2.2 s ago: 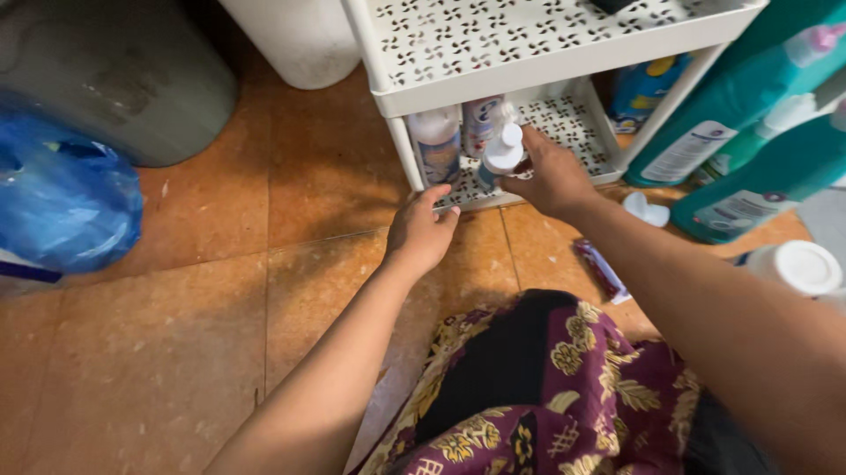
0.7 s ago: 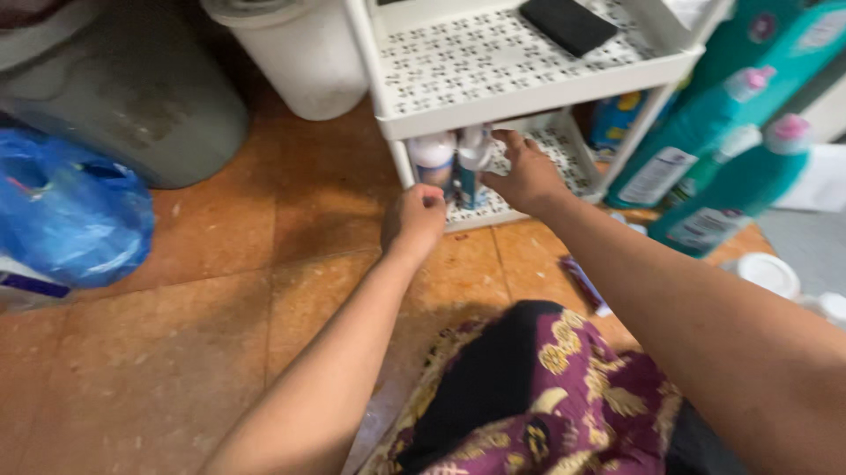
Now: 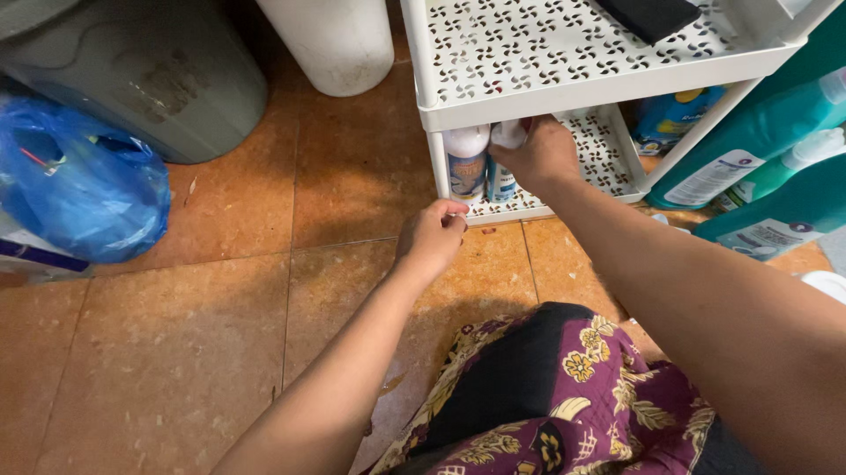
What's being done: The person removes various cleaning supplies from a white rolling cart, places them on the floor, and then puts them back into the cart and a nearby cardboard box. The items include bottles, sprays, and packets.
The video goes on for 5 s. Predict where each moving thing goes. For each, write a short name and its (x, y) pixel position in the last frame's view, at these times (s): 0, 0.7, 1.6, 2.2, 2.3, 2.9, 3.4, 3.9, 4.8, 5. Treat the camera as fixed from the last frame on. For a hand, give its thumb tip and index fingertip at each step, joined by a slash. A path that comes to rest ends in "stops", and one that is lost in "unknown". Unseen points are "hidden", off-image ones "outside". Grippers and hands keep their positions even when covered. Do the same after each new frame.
wide white jar with blue label: (822, 286) (725, 297) (637, 224) (585, 179) (563, 167) (554, 170) (542, 167) stops
small white bottle with dark blue label: outside outside outside outside outside outside outside (797, 310) (640, 206) (621, 161)
left hand: (460, 221)/(463, 215) (597, 234)/(600, 227) (590, 239)/(559, 207) (524, 243)/(498, 216) (511, 246)/(490, 223) (511, 254)/(494, 235) (571, 226)/(560, 208) (594, 240)/(580, 218) (566, 219)/(535, 163) (523, 163)/(502, 95)
right hand: (489, 154)/(520, 121) (695, 288)/(751, 269) (631, 147)/(632, 204) (561, 179)/(604, 138) (548, 179)/(582, 130) (541, 186)/(570, 139) (714, 216)/(729, 214) (748, 283)/(767, 268) (556, 208)/(576, 193) (574, 183)/(605, 152)

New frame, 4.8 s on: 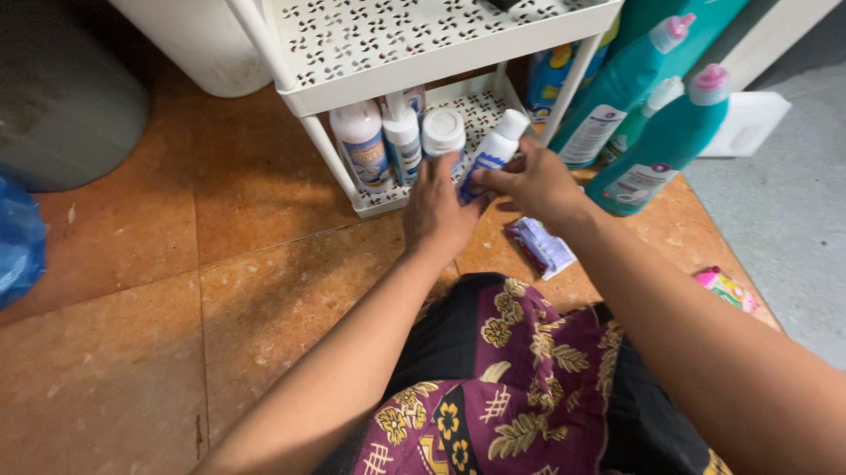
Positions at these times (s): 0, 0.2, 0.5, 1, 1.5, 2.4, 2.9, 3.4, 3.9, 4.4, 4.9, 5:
small white bottle with dark blue label: (492, 157) (503, 124) (494, 124) (480, 137) stops
white spray trigger head: (555, 200) (555, 200) (555, 200) (555, 200) (562, 219) (470, 12) (351, 24) outside stops
purple floral sachets: (542, 247) (542, 247) (542, 247) (542, 247) (542, 247) (542, 247) (542, 247) (542, 247) (545, 236) (539, 189) (425, 57) (399, 11)
left hand: (487, 189)/(449, 139) (431, 140)/(387, 74) (407, 131)/(388, 53) (408, 138)/(389, 59) (408, 154)/(384, 77) (423, 168)/(392, 83) (402, 157)/(402, 113) (479, 197)/(486, 172) (466, 212)/(467, 196) (463, 199)/(460, 180) (419, 92)/(430, 88) (407, 94)/(406, 72)
right hand: (478, 180)/(497, 164) (497, 155)/(522, 122) (498, 152)/(516, 122) (515, 154)/(530, 124) (561, 240)/(571, 213) (486, 107)/(469, 65) (398, 62)/(368, 13) (567, 178)/(557, 175) (540, 262)/(574, 233) (521, 208)/(545, 193) (434, 85)/(454, 84) (417, 40)/(436, 54)

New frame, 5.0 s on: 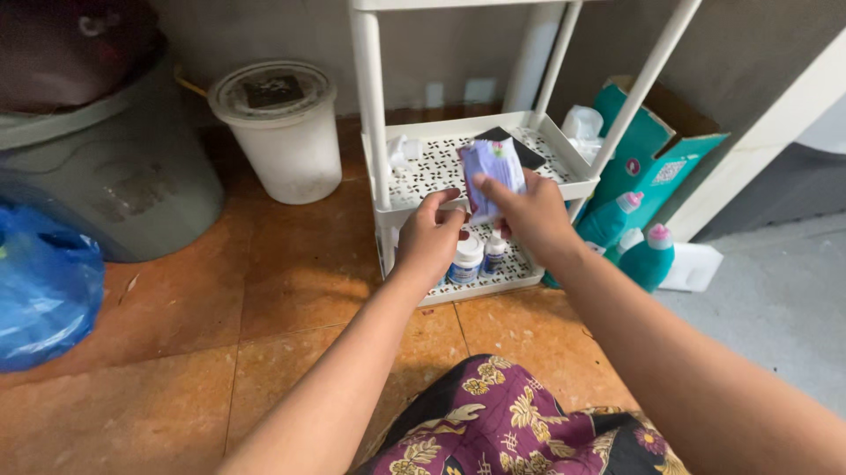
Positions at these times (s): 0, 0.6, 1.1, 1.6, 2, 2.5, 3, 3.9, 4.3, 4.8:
purple floral sachets: (492, 175) (428, 156) (408, 180) (405, 176) (420, 110) stops
pink and green Rinso packets: (706, 371) (706, 371) (706, 371) (706, 371) (706, 371) (706, 371) (733, 354) hidden hidden outside
left hand: (461, 212)/(458, 196) (412, 223)/(396, 194) (398, 225)/(405, 196) (401, 229)/(402, 190) (408, 233)/(408, 192) (535, 279)/(528, 225) (619, 310)/(622, 291) (772, 152)/(801, 173) (714, 138)/(733, 136) (575, 157)/(547, 150)
right hand: (478, 180)/(486, 188) (440, 159)/(454, 155) (435, 185)/(430, 177) (429, 192)/(423, 169) (455, 198)/(453, 180) (652, 325)/(677, 330) (658, 383)/(675, 398) outside outside/(821, 177) (610, 173)/(596, 146)

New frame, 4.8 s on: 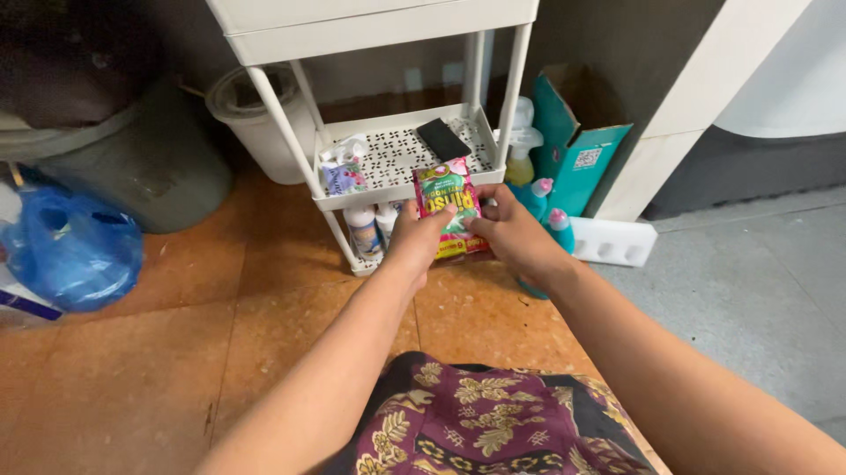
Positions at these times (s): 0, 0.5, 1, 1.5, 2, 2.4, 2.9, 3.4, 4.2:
pink and green Rinso packets: (448, 207) (410, 164) (415, 158) (424, 158) (421, 151) (423, 146) (424, 145) (428, 142) (426, 132)
black rectangular sponge: (443, 140) (454, 139) (446, 144) (446, 138) (443, 139) (451, 132) (450, 127) (457, 123) (457, 123)
left hand: (453, 203)/(444, 194) (413, 171)/(411, 162) (415, 162)/(414, 154) (405, 173)/(395, 164) (429, 169)/(402, 163) (447, 174)/(410, 158) (435, 181)/(417, 153) (436, 168)/(422, 162) (365, 194)/(300, 176)
right hand: (465, 218)/(468, 196) (464, 166)/(468, 139) (449, 173)/(467, 153) (451, 169)/(460, 151) (458, 174)/(458, 158) (456, 176)/(453, 156) (449, 175)/(448, 168) (440, 182)/(441, 174) (498, 175)/(521, 130)

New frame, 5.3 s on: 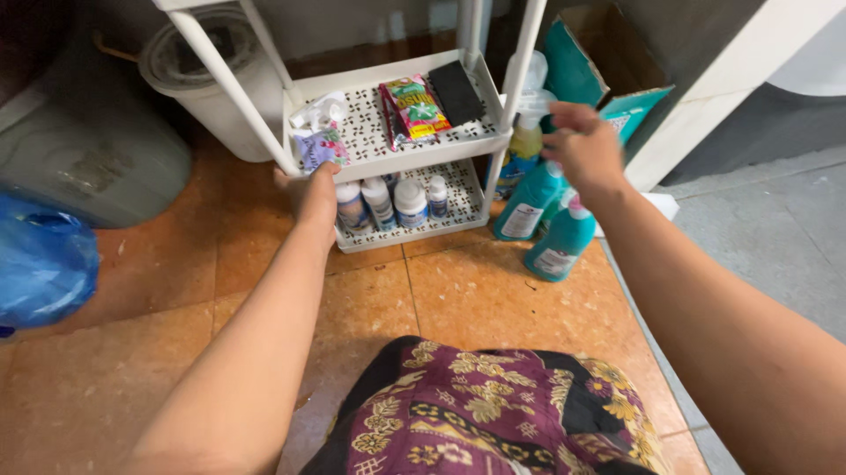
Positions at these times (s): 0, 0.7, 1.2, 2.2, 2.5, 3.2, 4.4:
teal cleaner bottle with pink cap: (562, 240) (564, 242) (624, 244) (654, 244) stops
small green bottle with white cap: hidden hidden (550, 214) (550, 214) (564, 213) (509, 243) (473, 178)
left hand: (333, 167)/(286, 160) (462, 246)/(440, 220) (506, 238)/(491, 215) (476, 256)/(474, 247) (463, 256)/(461, 248) (450, 254)/(451, 246) (416, 255)/(416, 249)
right hand: (557, 131)/(550, 103) (559, 245)/(582, 217) (625, 239)/(654, 217) (556, 236)/(585, 218) (556, 226)/(586, 215) (516, 256)/(524, 240) (480, 195)/(494, 185)

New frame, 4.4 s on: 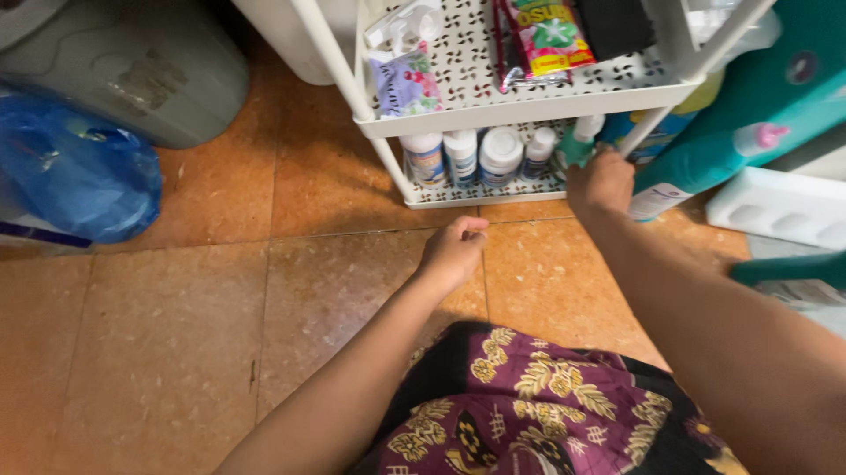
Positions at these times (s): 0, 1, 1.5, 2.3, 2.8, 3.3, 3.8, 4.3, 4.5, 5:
teal cleaner bottle with pink cap: (800, 278) (800, 278) (800, 278) (806, 290) (677, 276) (562, 224) (563, 232) stops
teal cleaner bottle with pink cap: (694, 169) (730, 262) outside outside stops
small green bottle with white cap: (576, 145) (592, 172) stops
white foam block: (780, 207) (780, 207) (780, 207) (780, 207) (780, 207) (818, 225) (779, 221) (768, 256) (769, 263) (772, 318)
teal cardboard box: (793, 79) (793, 79) (793, 79) (793, 79) (793, 79) (793, 79) (793, 79) (793, 79) (807, 53) outside
left hand: (484, 233)/(483, 224) (612, 257)/(608, 244) (693, 286)/(685, 269) (711, 279)/(697, 239) (675, 271)/(681, 200) (585, 215)/(555, 182) (675, 210)/(720, 136) (808, 136)/outside (795, 136)/(789, 136) (806, 266)/(811, 264)
right hand: (572, 163)/(593, 153) (729, 241)/(757, 238) outside (803, 267)/outside (695, 256)/(711, 226) (690, 229)/(716, 183) (709, 254)/(720, 192) (699, 275)/(707, 241) (706, 277)/(706, 249) (721, 352)/(695, 326)

